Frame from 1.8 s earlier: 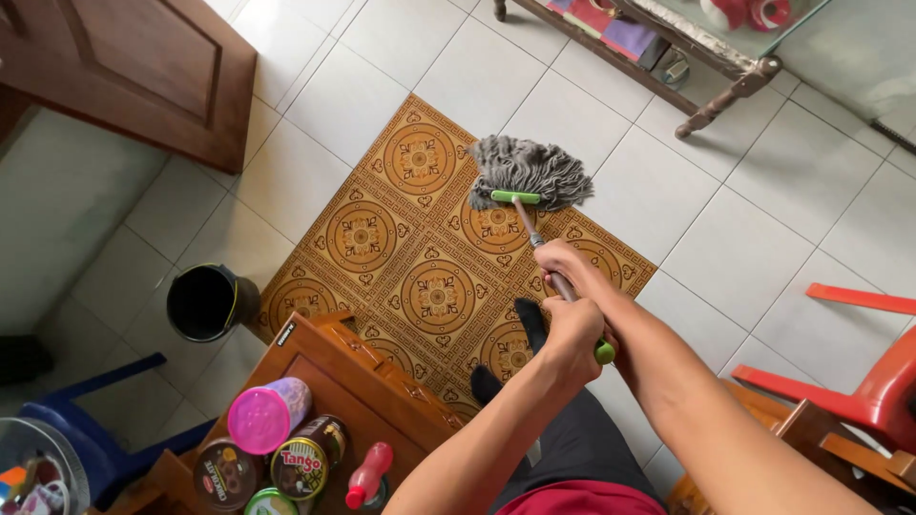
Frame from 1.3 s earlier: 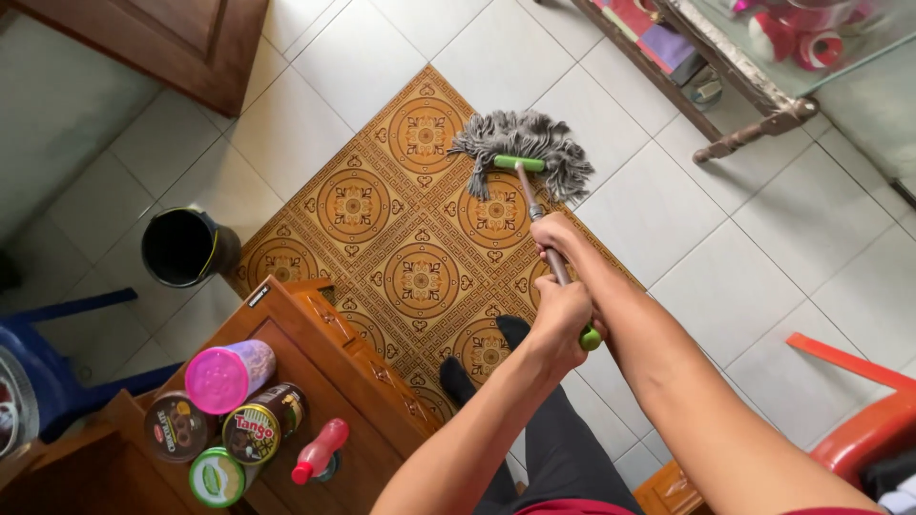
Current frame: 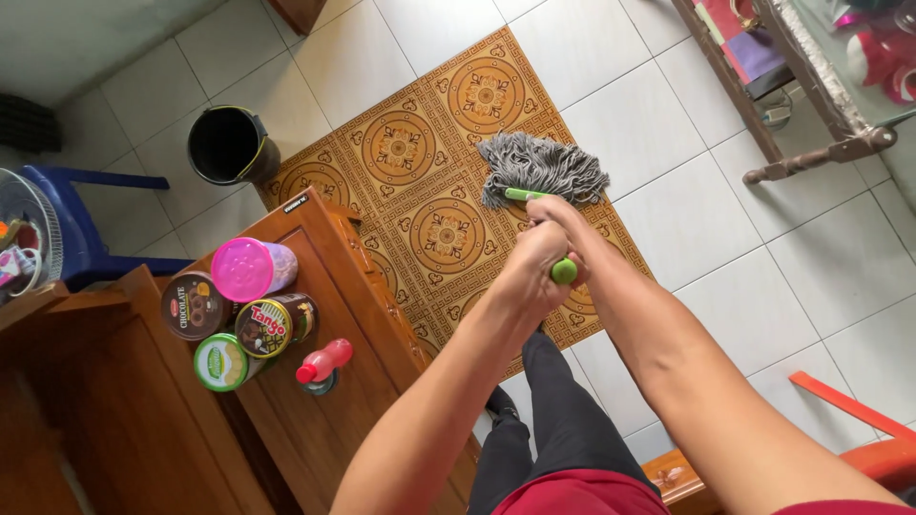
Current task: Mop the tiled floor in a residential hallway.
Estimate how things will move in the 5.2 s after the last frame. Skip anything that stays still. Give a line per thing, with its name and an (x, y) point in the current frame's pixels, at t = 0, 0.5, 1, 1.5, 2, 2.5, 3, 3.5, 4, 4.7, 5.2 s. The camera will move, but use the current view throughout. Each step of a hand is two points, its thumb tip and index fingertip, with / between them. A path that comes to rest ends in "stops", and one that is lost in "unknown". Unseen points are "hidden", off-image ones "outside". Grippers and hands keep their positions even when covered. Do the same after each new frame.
gray string mop with green fittings: (528, 195) (521, 168) (516, 231) (488, 106) (469, 84) (454, 130) (438, 85) (428, 186) (383, 186) (372, 184) (392, 214)
left hand: (562, 242)/(567, 235) (564, 267)/(566, 264) (553, 303)/(554, 305) (554, 212)/(548, 206) (548, 175)/(534, 171) (556, 192)/(547, 189) (541, 150)/(525, 155) (509, 225)/(504, 234) (433, 194)/(427, 198) (486, 211)/(476, 218) (507, 239)/(501, 243)
right hand: (527, 201)/(530, 223) (533, 214)/(531, 222) (525, 254)/(524, 260) (517, 172)/(518, 178) (508, 152)/(513, 159) (515, 182)/(517, 186) (501, 151)/(503, 156) (476, 223)/(482, 229) (424, 205)/(430, 211) (445, 209)/(451, 216) (459, 233)/(467, 239)

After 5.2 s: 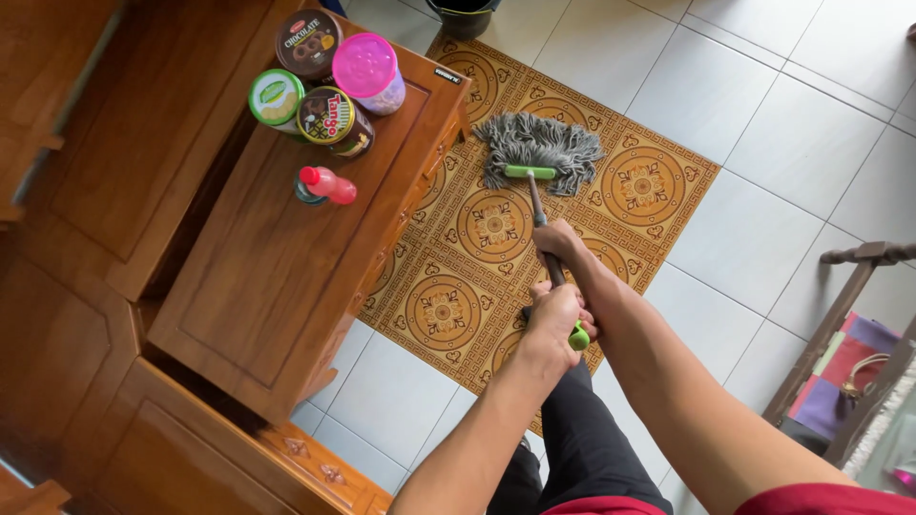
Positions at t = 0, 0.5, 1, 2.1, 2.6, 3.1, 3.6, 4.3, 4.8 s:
gray string mop with green fittings: (530, 173) (522, 95) (515, 211) (480, 229) (490, 283) (482, 243) (473, 241) (483, 276) (470, 242)
left hand: (578, 294)/(571, 291) (589, 206)/(577, 202) (598, 310)/(592, 312) (557, 332)/(548, 333) (566, 375)/(556, 378) (554, 343)/(543, 335) (563, 336)/(552, 336) (565, 345)/(556, 342) (561, 354)/(558, 361)
right hand: (539, 239)/(538, 249) (545, 172)/(545, 179) (541, 258)/(545, 270) (505, 266)/(510, 274) (517, 304)/(522, 315) (509, 271)/(510, 282) (511, 274)/(515, 283) (507, 286)/(512, 291) (508, 285)/(512, 293)

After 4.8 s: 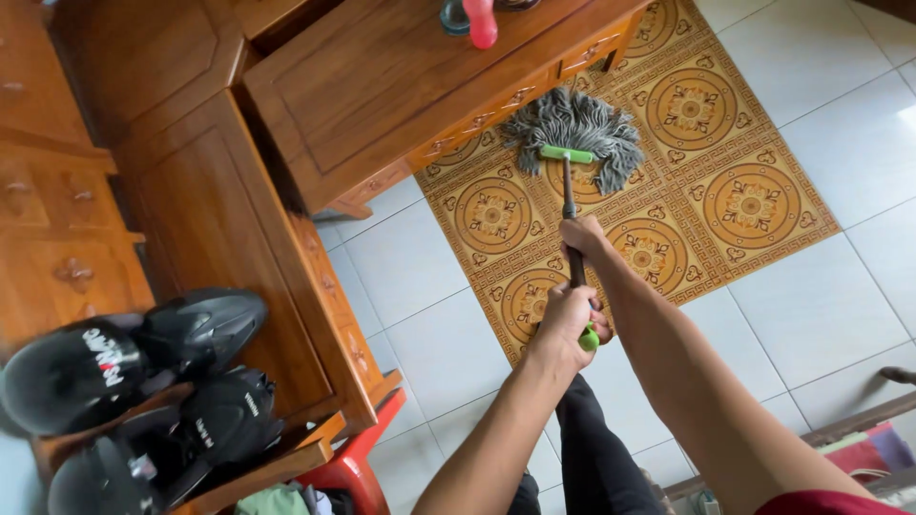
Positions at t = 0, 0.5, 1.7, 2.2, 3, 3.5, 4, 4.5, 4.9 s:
gray string mop with green fittings: (567, 156) (519, 260) (516, 276) (503, 199) (619, 346) (697, 276) (682, 319) (680, 356) (701, 363)
left hand: (594, 289)/(587, 293) (579, 369)/(578, 374) (568, 387)/(566, 394) (543, 346)/(542, 347) (609, 477)/(606, 483) (662, 387)/(654, 393) (653, 384)/(659, 400) (755, 474)/(752, 464) (895, 507)/(843, 486)
right hand: (566, 228)/(565, 238) (538, 308)/(541, 321) (527, 318)/(530, 330) (520, 277)/(522, 290) (593, 372)/(594, 376) (644, 312)/(644, 314) (642, 333)/(643, 335) (696, 366)/(689, 363) (781, 374)/(756, 374)

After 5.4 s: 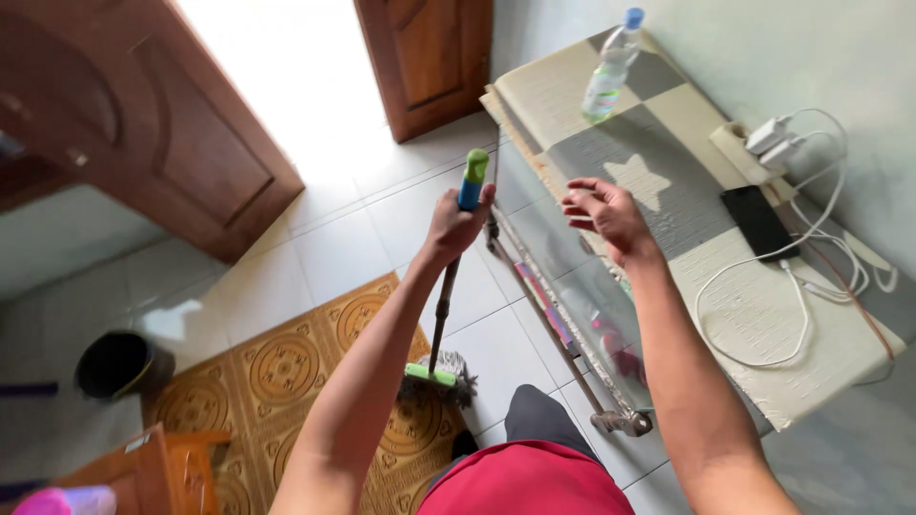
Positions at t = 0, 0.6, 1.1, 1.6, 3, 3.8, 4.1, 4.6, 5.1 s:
gray string mop with green fittings: (431, 375) (521, 263) (485, 255) (347, 274) (285, 242) (357, 213) (357, 221) (317, 225) (349, 238)
clear plastic bottle with blue cap: (611, 69) (611, 69) (589, 59) (332, 79) (362, 56) (526, 25) (518, 52) (392, 95) (433, 53)
left hand: (492, 187)/(475, 224) (578, 113)/(596, 92) (487, 109)/(503, 77) (315, 122)/(317, 85) (283, 148)/(298, 125) (378, 117)/(387, 108) (378, 120)/(386, 111) (308, 130)/(324, 122) (416, 114)/(425, 90)
right hand: (572, 195)/(565, 188) (640, 109)/(686, 76) (570, 77)/(589, 62) (331, 94)/(348, 63) (369, 75)/(360, 46) (523, 41)/(539, 18) (516, 67)/(527, 45) (390, 112)/(396, 91) (439, 71)/(461, 59)

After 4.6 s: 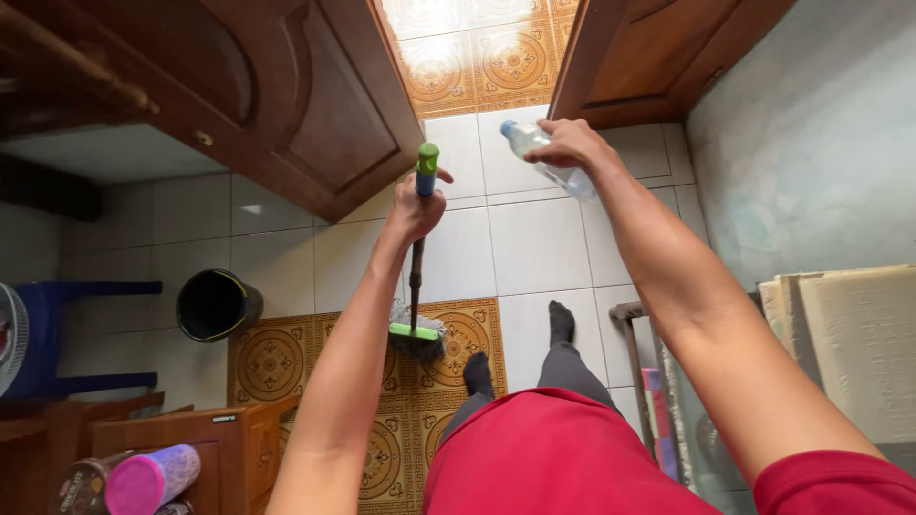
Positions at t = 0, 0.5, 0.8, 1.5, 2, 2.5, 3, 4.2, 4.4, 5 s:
gray string mop with green fittings: (414, 330) (454, 375) (571, 397) (716, 397) (674, 385) (644, 380) (552, 295) (448, 229) (439, 218) (426, 146)
clear plastic bottle with blue cap: (548, 159) (669, 196) outside outside outside outside outside hidden hidden hidden
left hand: (425, 194)/(447, 179) (588, 232)/(610, 196) (781, 308)/(816, 273) (912, 362)/outside (867, 348)/(907, 334) (783, 276)/(827, 253) (598, 169)/(618, 166) (470, 324)/(474, 336) (456, 320)/(461, 334) (443, 275)/(452, 284)
right hand: (530, 163)/(542, 122) (648, 187)/(679, 156) (873, 312)/(909, 296) outside (837, 397)/(819, 406) (647, 279)/(636, 295) (546, 223)/(554, 227) (462, 286)/(461, 288) (454, 284)/(452, 288) (449, 234)/(448, 234)

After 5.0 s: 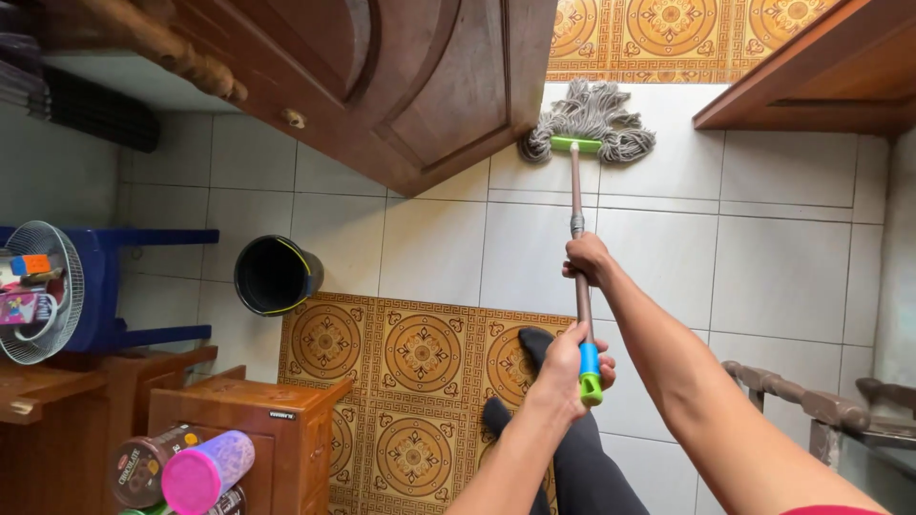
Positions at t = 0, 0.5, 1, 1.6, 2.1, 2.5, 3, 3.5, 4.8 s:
gray string mop with green fittings: (575, 147) (521, 247) (563, 168) (561, 167) (476, 247) (471, 203) (540, 277) (580, 219) (652, 157)
left hand: (581, 323)/(592, 337) (545, 377)/(552, 397) (559, 341)/(565, 346) (556, 321)/(552, 306) (486, 398)/(491, 383) (509, 370)/(503, 353) (575, 433)/(569, 422) (591, 406)/(584, 381) (666, 311)/(653, 298)
right hand: (570, 251)/(568, 250) (532, 308)/(531, 307) (558, 262)/(554, 263) (552, 253)/(550, 256) (487, 311)/(487, 316) (497, 284)/(496, 290) (552, 326)/(552, 336) (573, 305)/(569, 308) (628, 240)/(625, 236)

